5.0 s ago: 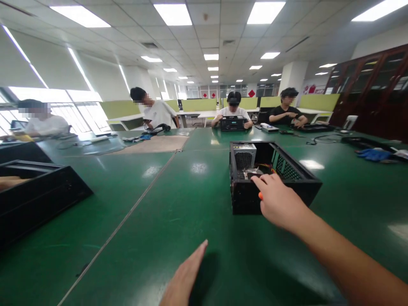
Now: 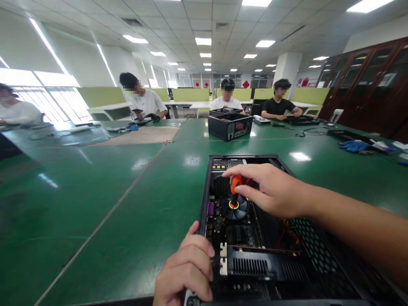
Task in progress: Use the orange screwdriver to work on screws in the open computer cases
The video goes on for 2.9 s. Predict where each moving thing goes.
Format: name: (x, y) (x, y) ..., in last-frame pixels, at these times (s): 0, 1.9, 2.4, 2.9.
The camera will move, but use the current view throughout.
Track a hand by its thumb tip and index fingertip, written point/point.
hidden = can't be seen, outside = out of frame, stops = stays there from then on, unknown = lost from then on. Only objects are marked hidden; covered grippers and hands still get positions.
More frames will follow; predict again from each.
orange screwdriver: (235, 190) hidden hidden (226, 213)
black computer case with black finned card: (261, 231) (323, 241) hidden outside
left hand: outside (255, 264)/(258, 254) unknown

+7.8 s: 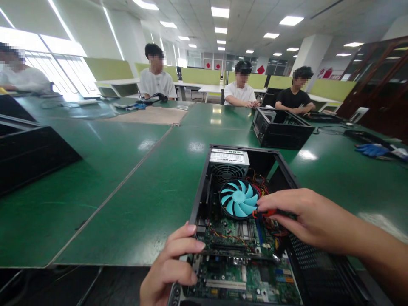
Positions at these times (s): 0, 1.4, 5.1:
black computer case with green motherboard: (252, 229) (253, 234) (35, 166)
left hand: outside/(192, 285) outside/(191, 283) (185, 215)/(184, 191)
right hand: (272, 216)/(255, 214) (275, 218)/(268, 216) unknown

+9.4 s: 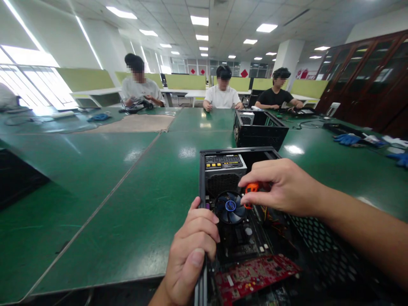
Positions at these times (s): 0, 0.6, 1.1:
orange screwdriver: (251, 194) (222, 192) (224, 191)
right hand: (243, 199)/(242, 190) (223, 191)/(213, 188) (225, 190)/(214, 185)

